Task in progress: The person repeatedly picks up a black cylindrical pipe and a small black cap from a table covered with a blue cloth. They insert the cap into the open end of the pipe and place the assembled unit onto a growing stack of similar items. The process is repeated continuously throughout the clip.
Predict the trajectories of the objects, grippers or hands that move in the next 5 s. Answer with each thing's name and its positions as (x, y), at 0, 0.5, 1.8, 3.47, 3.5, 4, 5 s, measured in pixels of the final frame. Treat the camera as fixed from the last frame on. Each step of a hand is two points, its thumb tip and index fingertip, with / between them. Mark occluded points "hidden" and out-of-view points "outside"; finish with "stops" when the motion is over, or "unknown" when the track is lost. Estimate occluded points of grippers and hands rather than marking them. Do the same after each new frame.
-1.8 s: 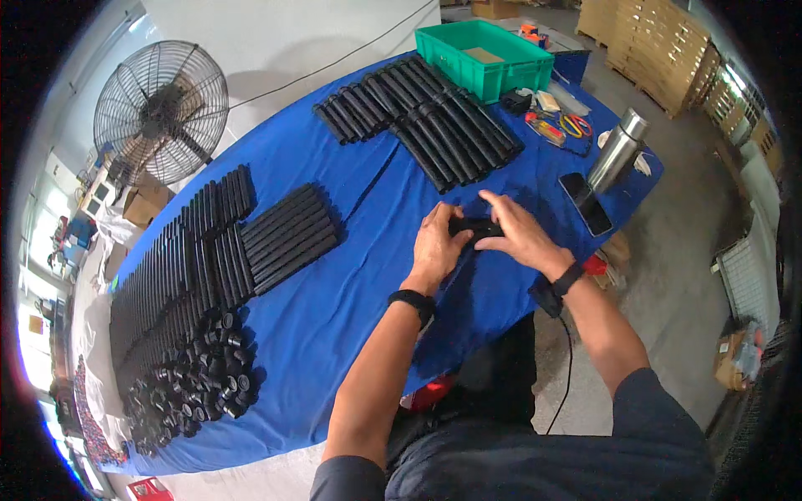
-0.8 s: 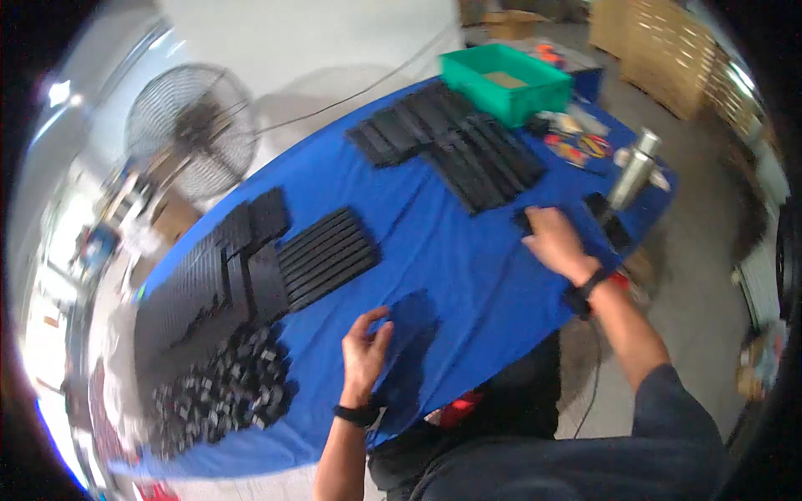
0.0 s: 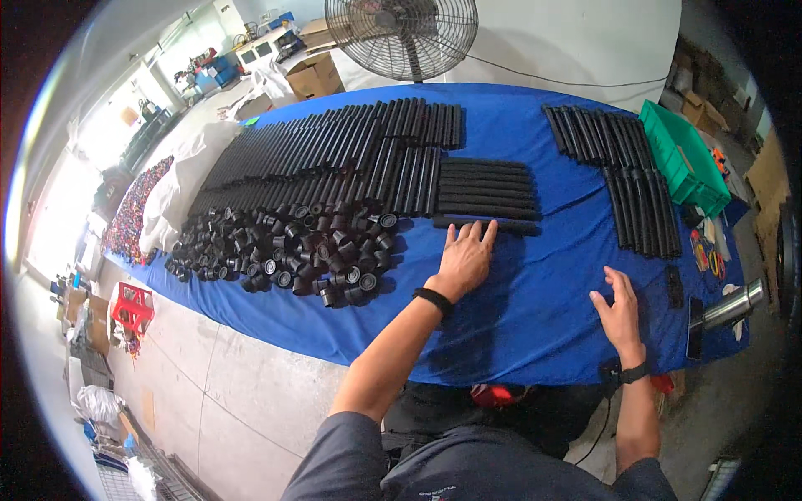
black cylindrical pipe: (486, 225) (504, 275) (546, 287) (576, 290) (576, 291) (562, 289) (576, 297)
small black cap: hidden hidden (472, 243) (521, 288) (521, 289) (520, 292) (523, 305)
left hand: (488, 252)/(491, 220) (493, 285)/(504, 274) (459, 235)/(471, 223) (536, 270)/(559, 267) (536, 271)/(560, 268) (536, 276)/(560, 278) (546, 290)/(561, 297)
right hand: (597, 295)/(607, 267) (521, 287)/(521, 255) (551, 308)/(559, 294) (601, 286)/(582, 285) (602, 286)/(585, 285) (598, 292)/(578, 293) (582, 304)/(580, 293)

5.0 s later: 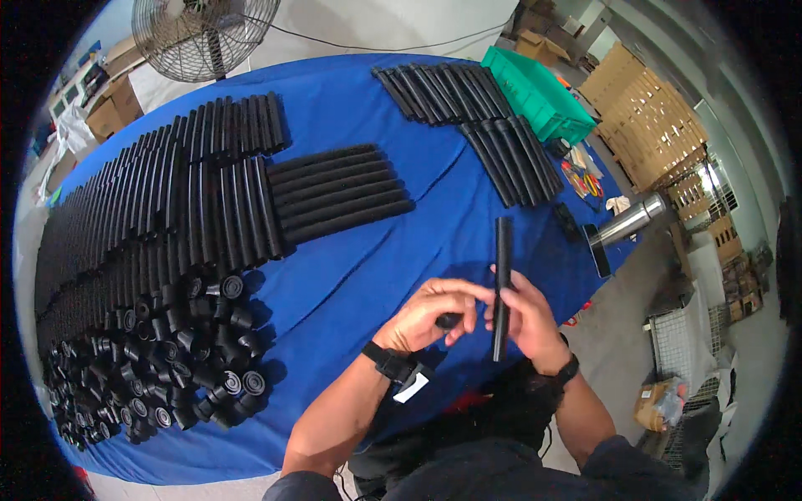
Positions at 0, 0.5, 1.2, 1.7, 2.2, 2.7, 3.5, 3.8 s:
black cylindrical pipe: (501, 288) (494, 305) (492, 323) (462, 323) (449, 322) (448, 318) (445, 327) (450, 329)
small black cap: (447, 321) (443, 325) (435, 274) (427, 269) (418, 269) (416, 270) (407, 277) (415, 282)
left hand: (468, 296)/(485, 295) (470, 312)/(491, 286) (419, 246)/(447, 260) (405, 243)/(440, 252) (411, 242)/(429, 258) (407, 243)/(430, 253) (382, 242)/(415, 265) (370, 242)/(422, 247)
right hand: (507, 291)/(494, 276) (490, 322)/(497, 297) (508, 340)/(496, 335) (481, 346)/(468, 340) (467, 345)/(455, 335) (462, 342)/(461, 320) (460, 359)/(463, 358) (460, 358)/(459, 352)

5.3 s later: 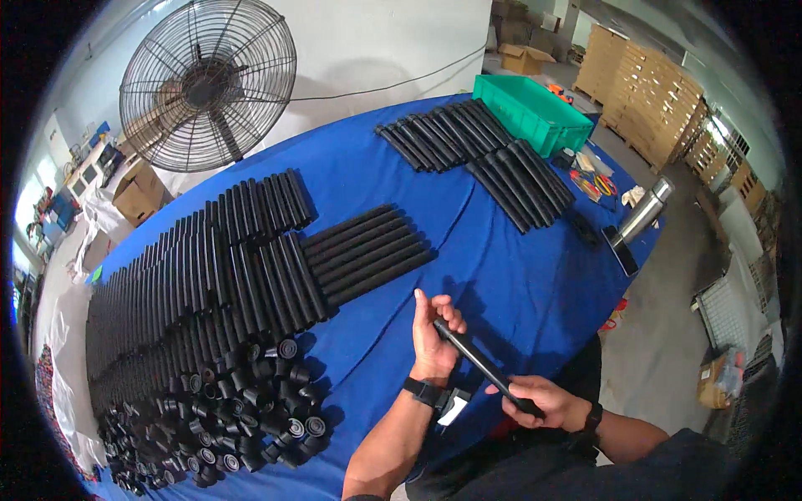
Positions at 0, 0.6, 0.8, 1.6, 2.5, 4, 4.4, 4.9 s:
black cylindrical pipe: (486, 368) (480, 355) (469, 355) (499, 261) (455, 129) hidden hidden hidden
small black cap: (440, 326) (431, 320) (417, 319) (454, 225) (441, 111) hidden hidden hidden
black cylindrical pipe: (382, 277) (382, 277) (382, 277) (382, 277) (382, 277) (435, 322) (447, 326) (499, 314)
left hand: (414, 290)/(443, 302) (415, 289)/(435, 296) (399, 289)/(418, 298) (397, 280)/(426, 282) (433, 320)/(436, 321) (302, 340)/(292, 335) (310, 331)/(304, 323) (477, 320)/(481, 295)
right hand: (512, 390)/(495, 393) (507, 383)/(514, 391) (499, 385)/(508, 390) (525, 292)/(536, 284) (450, 141)/(455, 133) (467, 329)/(461, 313) (476, 330)/(470, 314) (525, 333)/(518, 314)

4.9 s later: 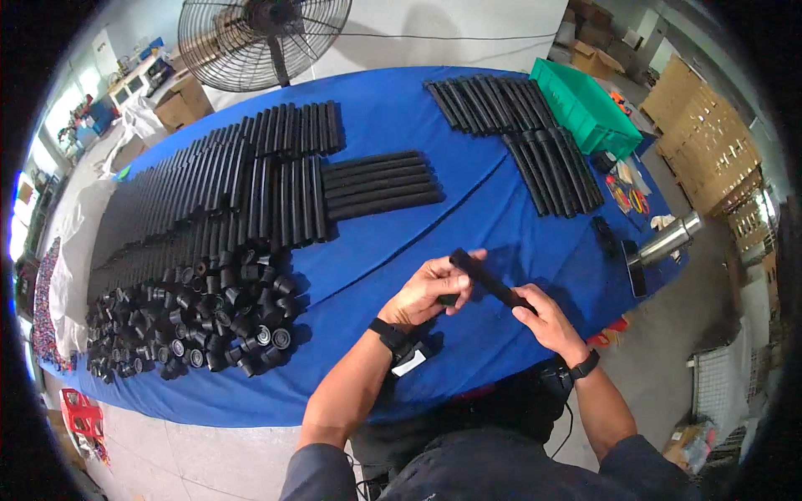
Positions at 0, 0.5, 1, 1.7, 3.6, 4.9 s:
black cylindrical pipe: (494, 284) (490, 316) (501, 300) (488, 295) (506, 306) (445, 320)
small black cap: (447, 298) (440, 323) (445, 310) (451, 321) (455, 281) (426, 268)
left hand: (467, 280)/(480, 259) (457, 320)/(491, 297) (464, 290)/(487, 272) (476, 308)/(498, 285) (447, 265)/(465, 251) (416, 240)/(433, 259)
right hand: (514, 312)/(513, 293) (502, 340)/(513, 318) (498, 332)/(507, 317) (524, 287)/(504, 294) (511, 345)/(514, 338) (469, 362)/(461, 366)

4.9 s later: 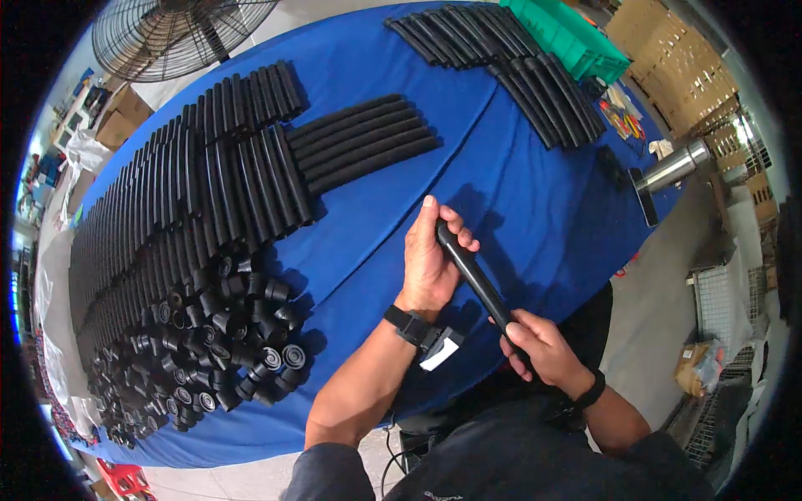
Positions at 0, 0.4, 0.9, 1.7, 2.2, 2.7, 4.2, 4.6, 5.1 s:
black cylindrical pipe: (482, 289) (478, 287) (485, 294) (474, 291) (483, 290) (478, 295) (510, 107) stops
small black cap: (442, 229) (439, 231) (441, 249) (424, 242) (434, 247) (431, 250) (487, 73) (481, 70) (481, 70)
black cylindrical pipe: (375, 163) (375, 163) (375, 163) (375, 163) (375, 163) (375, 163) (375, 163) (375, 163) (386, 185)
left hand: (425, 198)/(448, 217) (427, 202)/(448, 221) (398, 198)/(449, 208) (397, 201)/(435, 225) (404, 197)/(443, 211) (400, 203)/(438, 219) (455, 206)/(479, 205) (452, 205)/(472, 251) (396, 295)/(388, 293)
right hand: (509, 327)/(499, 332) (498, 326)/(499, 318) (512, 340)/(505, 321) (496, 339)/(496, 302) (505, 335)/(499, 304) (502, 344)/(504, 327) (518, 122)/(517, 101) (447, 146)/(421, 124) (424, 186)/(418, 166)

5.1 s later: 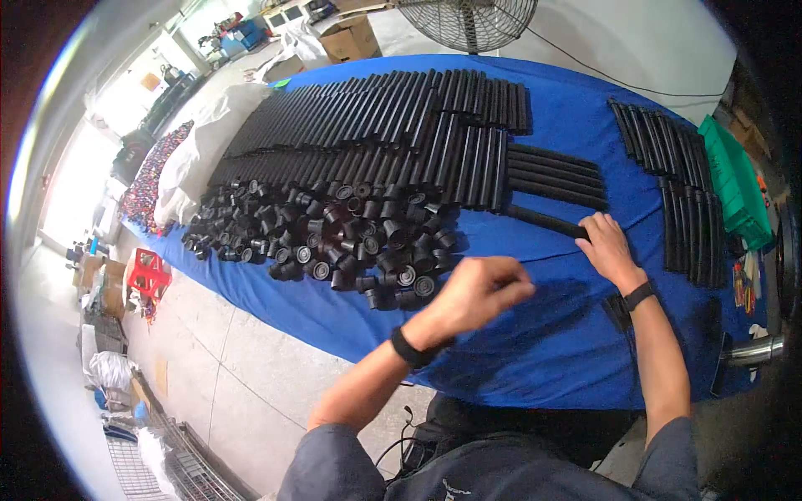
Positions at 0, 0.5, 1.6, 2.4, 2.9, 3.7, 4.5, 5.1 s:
black cylindrical pipe: (555, 224) (570, 261) (610, 334) (625, 319) (615, 320) (652, 328) (597, 334) (570, 314)
small black cap: hidden (381, 257) (569, 319) (568, 312) (582, 313) (587, 290) (577, 273) (568, 264)
left hand: (527, 289)/(521, 287) (395, 262)/(373, 255) (587, 320)/(617, 305) (591, 299)/(616, 294) (596, 330)/(622, 310) (594, 298)/(613, 276) (571, 241)/(598, 253) (566, 237)/(582, 261)
right hand: (580, 243)/(583, 226) (586, 289)/(595, 276) (602, 366)/(620, 350) (608, 346)/(620, 330) (635, 331)/(626, 326) (664, 332)/(655, 312) (596, 374)/(598, 345) (571, 360)/(572, 338)

